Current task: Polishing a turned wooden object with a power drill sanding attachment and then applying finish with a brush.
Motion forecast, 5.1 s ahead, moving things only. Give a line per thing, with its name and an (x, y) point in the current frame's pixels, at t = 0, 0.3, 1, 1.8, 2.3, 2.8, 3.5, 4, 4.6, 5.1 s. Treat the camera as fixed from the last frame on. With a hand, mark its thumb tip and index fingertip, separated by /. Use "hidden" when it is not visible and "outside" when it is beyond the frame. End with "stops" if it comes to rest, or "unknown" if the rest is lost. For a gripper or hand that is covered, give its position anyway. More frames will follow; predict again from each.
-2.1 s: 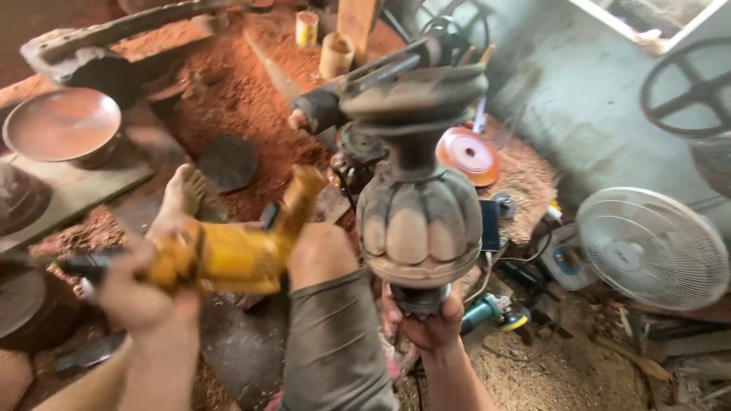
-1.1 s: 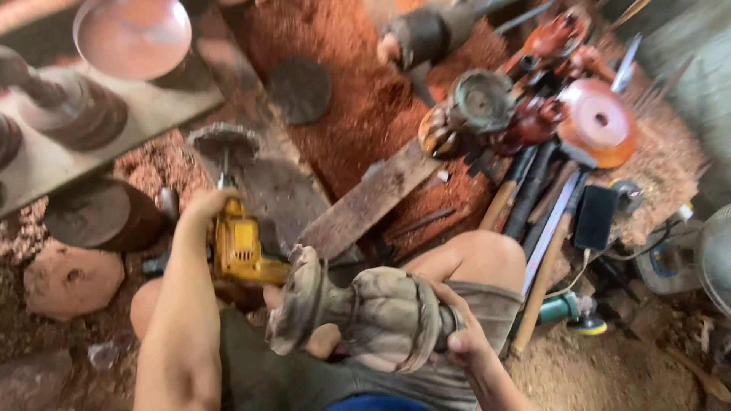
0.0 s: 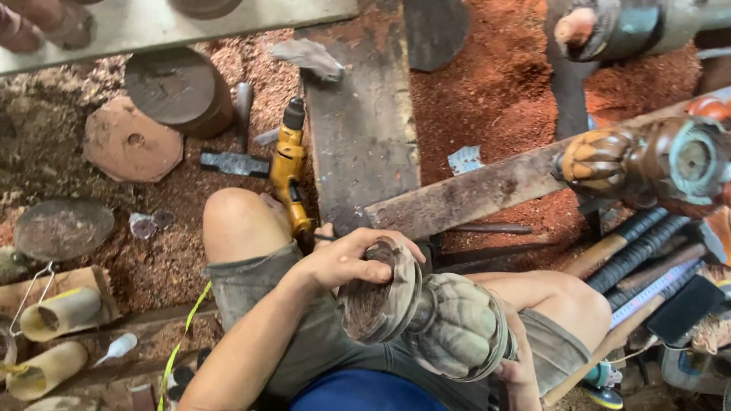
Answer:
carved wooden pedestal: (440, 317) (434, 313) (402, 286) (405, 272) (412, 271) (397, 284) (382, 295) (418, 332) (492, 267) (373, 299)
left hand: (390, 272)/(418, 256) (378, 286)/(404, 259) (337, 187)/(373, 224) (345, 180)/(369, 216) (350, 183)/(372, 223) (332, 190)/(361, 222) (300, 220)/(325, 233) (478, 242)/(448, 227) (431, 319)/(443, 268) (306, 319)/(305, 273)
right hand: (500, 364)/(491, 293) (495, 363)/(490, 294) (453, 348)/(506, 277) (447, 328)/(495, 260) (470, 305)/(489, 272) (444, 339)/(475, 294) (429, 355)/(461, 293) (448, 282)/(412, 240) (471, 267)/(431, 228) (407, 322)/(372, 239)

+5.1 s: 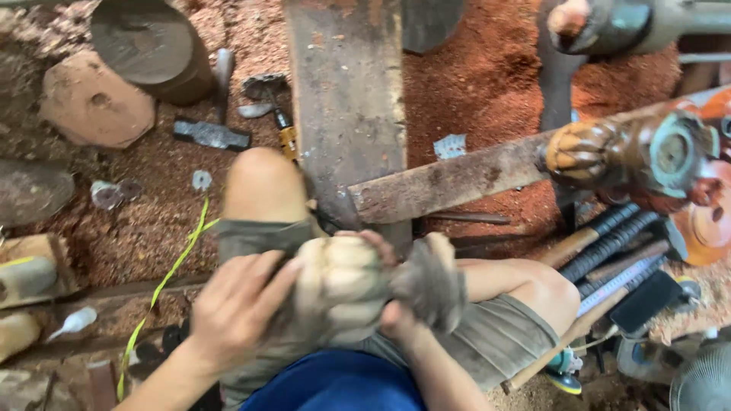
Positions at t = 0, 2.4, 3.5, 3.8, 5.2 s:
carved wooden pedestal: (360, 288) (308, 349) (350, 292) (344, 171) (191, 163)
yellow plastic finish cup: (16, 336) (70, 123) (413, 114) stops
left hand: (289, 305)/(292, 258) (144, 135)/(73, 88) (305, 214)/(287, 164) (239, 175)/(309, 160) (116, 154)/(151, 118)
right hand: (394, 313)/(360, 227) (378, 357)/(341, 325) (439, 282)/(402, 282) (433, 183)/(402, 163) (335, 350)/(382, 241)

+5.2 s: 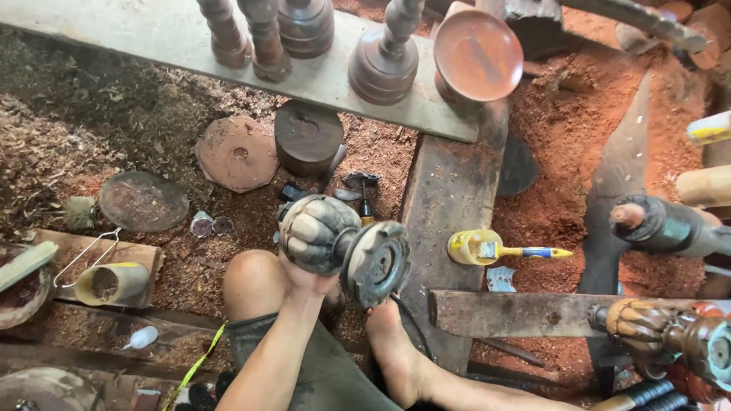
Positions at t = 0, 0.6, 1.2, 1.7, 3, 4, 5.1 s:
carved wooden pedestal: (338, 244) (396, 309) (443, 314) (434, 282) (388, 235) (408, 229) (378, 250)
yellow and blue paintbrush: (516, 251) (516, 251) (516, 251) (516, 251) (507, 247) (518, 246) (523, 265)
left hand: (288, 221)/(324, 204) (268, 271)/(341, 232) (377, 315)/(413, 307) (377, 295)/(408, 286) (341, 243)/(388, 249) (353, 238)/(402, 253) (341, 262)/(378, 248)
right hand: outside/(478, 354) (473, 347)/(459, 267) (499, 336)/(493, 231) (515, 240)/(499, 199) (498, 242)/(501, 237) (506, 240)/(508, 241) (524, 257)/(526, 255)

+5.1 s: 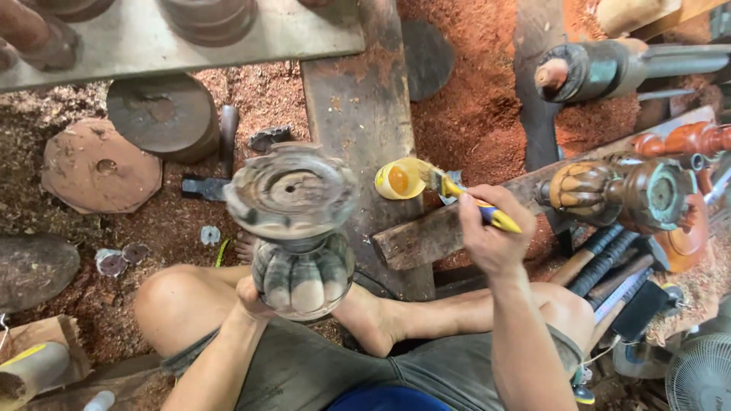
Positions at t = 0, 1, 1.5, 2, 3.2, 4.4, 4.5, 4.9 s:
carved wooden pedestal: (297, 245) (308, 236) (299, 241) (303, 242) (313, 236) (296, 222) (298, 222) (305, 223)
yellow and blue paintbrush: (466, 199) (488, 193) (441, 196) (445, 200) (443, 221) (323, 325) (304, 337) (447, 219)
left hand: (253, 286)/(298, 239) (250, 243)/(310, 234) (240, 244)/(318, 249) (241, 249)/(303, 241) (287, 298)/(295, 218) (300, 291)/(272, 213) (295, 289)/(271, 213) (311, 287)/(271, 215)
right hand: (464, 194)/(466, 190) (517, 197)/(508, 193) (456, 202)/(462, 193) (459, 203)/(463, 196) (448, 226)/(454, 221) (322, 325)/(334, 362) (309, 353)/(307, 361) (451, 226)/(459, 223)

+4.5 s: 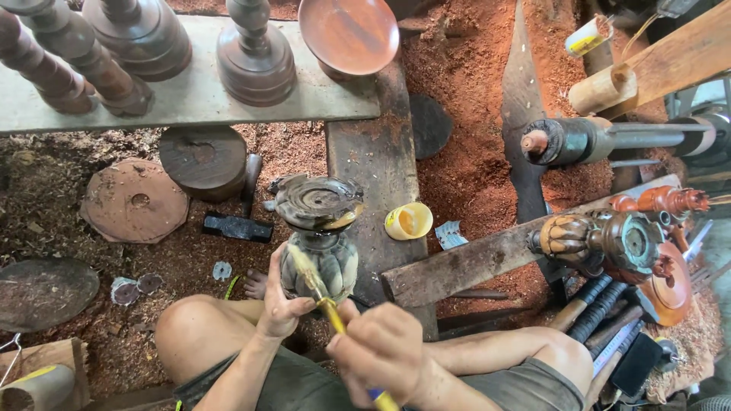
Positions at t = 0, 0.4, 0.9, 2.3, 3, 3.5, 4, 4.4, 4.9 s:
carved wooden pedestal: (319, 248) (325, 248) (303, 242) (317, 252) (323, 282) (328, 285) (331, 287) (333, 292) (339, 293)
yellow and blue paintbrush: (336, 320) (446, 245) (347, 279) (422, 259) (486, 264) (442, 296) (452, 374) (529, 290) (470, 347)
left hand: (315, 305)/(295, 241) (328, 304)/(295, 242) (323, 287)/(271, 244) (328, 307)/(286, 243) (333, 321)/(275, 265) (340, 318)/(281, 274) (340, 315)/(280, 282) (344, 316)/(277, 289) (347, 319)/(288, 288)
right hand: (337, 337)/(338, 340) (450, 250)/(456, 247) (346, 296)/(343, 293) (422, 265)/(426, 263) (506, 272)/(510, 258) (453, 330)/(434, 305) (476, 409)/(476, 396) (556, 294)/(548, 285) (477, 365)/(485, 359)

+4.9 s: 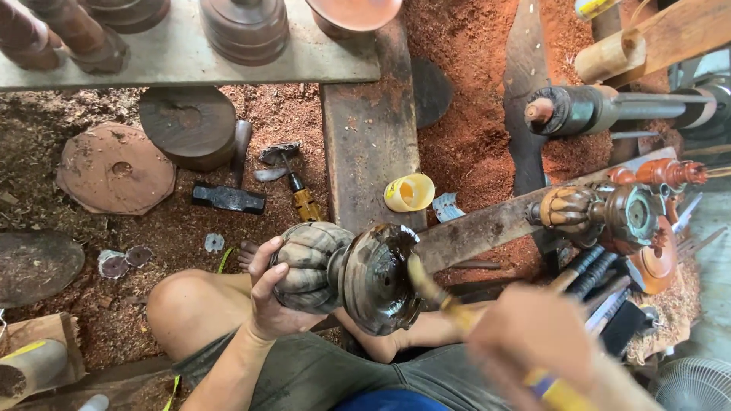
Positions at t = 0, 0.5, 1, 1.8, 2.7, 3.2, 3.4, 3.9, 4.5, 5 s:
carved wooden pedestal: (337, 272) (338, 264) (352, 278) (354, 280) (343, 294) (347, 292) (350, 291) (347, 287) (346, 287) (357, 289)
yellow and blue paintbrush: (480, 331) (484, 312) (503, 251) (479, 247) (459, 300) (491, 321) (456, 318) (517, 309) (510, 282) (507, 255)
left hand: (345, 297)/(282, 267) (344, 296)/(286, 251) (342, 321)/(310, 248) (336, 328)/(318, 250) (315, 341)/(322, 246) (319, 340)/(319, 251) (321, 337)/(322, 251) (321, 335)/(320, 248) (326, 336)/(319, 247) (329, 337)/(333, 250)
right hand: (486, 350)/(496, 344) (499, 316)/(496, 302) (515, 268)/(511, 260) (489, 238)/(489, 236) (476, 320)/(470, 307) (487, 345)/(494, 337) (467, 353)/(471, 341) (517, 309)/(520, 300) (506, 280)/(510, 281) (492, 263)/(493, 258)

